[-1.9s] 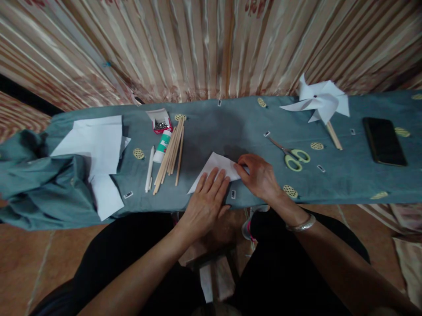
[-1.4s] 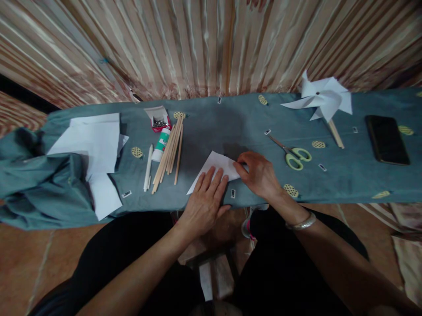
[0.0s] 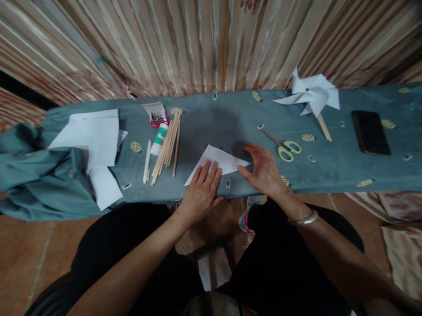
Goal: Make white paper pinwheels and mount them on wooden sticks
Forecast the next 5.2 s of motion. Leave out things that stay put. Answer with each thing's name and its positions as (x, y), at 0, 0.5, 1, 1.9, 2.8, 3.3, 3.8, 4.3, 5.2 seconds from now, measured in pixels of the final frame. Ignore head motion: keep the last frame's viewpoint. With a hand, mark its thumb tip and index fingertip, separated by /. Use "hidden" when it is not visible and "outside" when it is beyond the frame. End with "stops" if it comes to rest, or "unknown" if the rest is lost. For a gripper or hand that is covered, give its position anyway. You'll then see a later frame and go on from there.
creased white paper square: (215, 162) (215, 162) (212, 166) (215, 152) (233, 148) (211, 121) (205, 115) (204, 100) (213, 112)
green-handled scissors: (281, 146) (281, 146) (281, 146) (281, 146) (281, 146) (279, 144) (271, 154) (248, 165) (245, 166)
left hand: (222, 197)/(221, 170) (220, 196)/(222, 171) (185, 210)/(188, 188) (186, 171)/(169, 144) (219, 151)/(217, 151) (193, 128)/(192, 131) (186, 121)/(185, 121) (189, 117)/(186, 114) (198, 124)/(195, 124)
right hand: (238, 165)/(242, 148) (240, 176)/(228, 175) (243, 174)/(231, 173) (244, 158)/(239, 156) (234, 149)/(236, 142) (285, 147)/(282, 144) (276, 160)/(276, 152) (251, 178)/(235, 165) (246, 177)/(231, 167)

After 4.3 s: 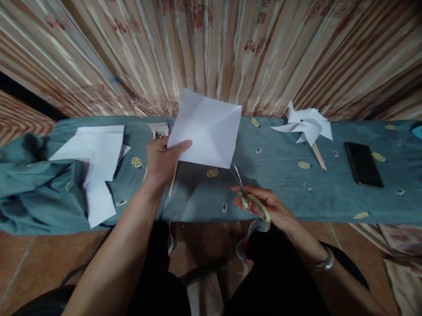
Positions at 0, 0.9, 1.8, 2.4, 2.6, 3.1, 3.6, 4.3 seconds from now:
creased white paper square: (207, 129) (215, 139) (213, 140) (213, 140) (213, 140) (216, 142) (218, 144) (219, 144)
left hand: (191, 143)/(189, 140) (199, 149)/(197, 148) (199, 150)/(196, 149) (198, 150)/(195, 149) (199, 149)/(195, 149) (201, 152)/(198, 150) (204, 154)/(201, 150) (205, 155)/(203, 152)
right hand: (248, 209)/(232, 191) (243, 207)/(229, 192) (240, 206)/(228, 194) (236, 206)/(228, 195) (236, 205)/(229, 194) stops

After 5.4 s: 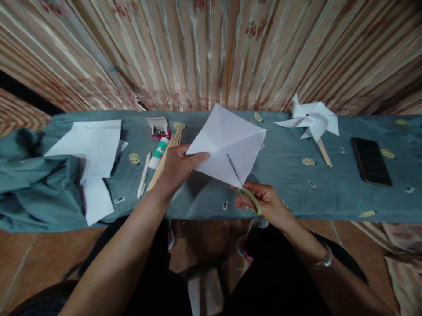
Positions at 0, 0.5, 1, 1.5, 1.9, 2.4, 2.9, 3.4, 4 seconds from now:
creased white paper square: (226, 145) (225, 145) (226, 147) (227, 147) (227, 148) (214, 137) (229, 169) (232, 176) (239, 153)
green-handled scissors: (243, 188) (243, 188) (243, 188) (243, 188) (243, 188) (250, 193) (295, 159) (272, 164) (278, 156)
left hand: (210, 155)/(207, 152) (210, 155)/(208, 153) (211, 156)/(208, 154) (211, 156)/(209, 154) (211, 157)/(209, 155) (201, 148)/(197, 146) (214, 167)/(212, 165) (220, 159)/(216, 151) (232, 178)/(232, 165)
right hand: (236, 202)/(230, 195) (235, 202)/(231, 195) (237, 201)/(232, 196) (234, 202)/(232, 198) (235, 202)/(232, 197) (251, 210)/(242, 202) (270, 172)/(277, 155) (257, 175)/(260, 163) (259, 163)/(265, 155)

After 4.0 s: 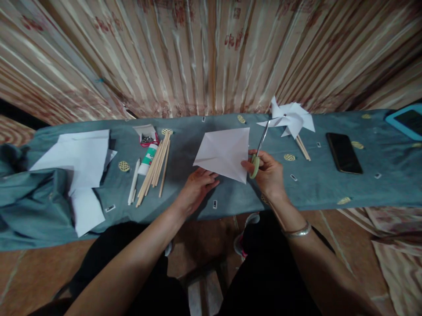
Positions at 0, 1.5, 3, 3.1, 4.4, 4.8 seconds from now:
creased white paper square: (224, 154) (189, 137) (194, 140) (194, 140) (198, 143) (200, 144)
green-handled scissors: (258, 154) (215, 194) (214, 192) (214, 192) (216, 188) (216, 187)
left hand: (217, 179)/(217, 166) (198, 154)/(185, 141) (200, 157)/(193, 152) (199, 157)/(193, 152) (201, 163)/(195, 153) (202, 165)/(198, 157)
right hand: (242, 162)/(247, 154) (207, 206)/(207, 201) (205, 207)/(207, 200) (205, 207)/(207, 200) (206, 202)/(209, 197) (206, 202)/(209, 195)

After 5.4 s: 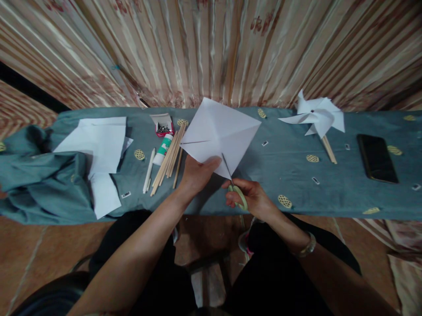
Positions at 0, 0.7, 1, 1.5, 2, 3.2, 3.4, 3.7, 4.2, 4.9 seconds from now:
creased white paper square: (220, 137) (222, 138) (224, 140) (224, 140) (226, 142) (226, 144) (225, 145) (225, 145) (208, 129) (237, 164)
green-handled scissors: (233, 183) (235, 182) (236, 182) (236, 182) (237, 182) (237, 182) (238, 182) (238, 182) (241, 186) (288, 151)
left hand: (221, 159)/(215, 149) (223, 161)/(217, 151) (224, 162)/(218, 152) (224, 163)/(218, 150) (226, 165)/(219, 150) (227, 166)/(222, 158) (226, 166)/(221, 156) (227, 166)/(220, 153) (212, 150)/(203, 136) (230, 180)/(230, 171)
right hand: (222, 197)/(224, 190) (224, 194)/(223, 189) (224, 195)/(224, 187) (224, 195)/(226, 190) (225, 194)/(227, 188) (226, 194)/(227, 189) (224, 195)/(229, 191) (225, 194)/(228, 189) (234, 197)/(233, 194) (280, 154)/(270, 151)

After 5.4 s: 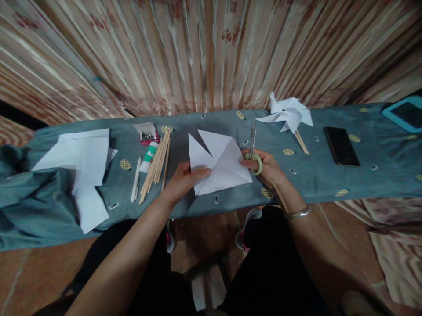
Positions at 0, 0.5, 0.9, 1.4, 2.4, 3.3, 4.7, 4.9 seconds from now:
creased white paper square: (218, 163) (212, 145) (205, 147) (184, 130) (198, 135) stops
green-handled scissors: (254, 153) (248, 152) (242, 156) (231, 181) (225, 184) stops
left hand: (213, 171)/(210, 167) (213, 161)/(211, 153) (211, 162)/(204, 150) (193, 147)/(184, 133) (203, 153)/(197, 143) (201, 152)/(197, 146) (204, 155)/(200, 151) (204, 156)/(201, 150)
right hand: (239, 163)/(241, 157) (231, 158)/(236, 154) (226, 160)/(229, 158) (227, 185)/(220, 187) (217, 194)/(218, 193) (216, 197)/(218, 193) (214, 198)/(217, 190) (214, 197)/(216, 189)

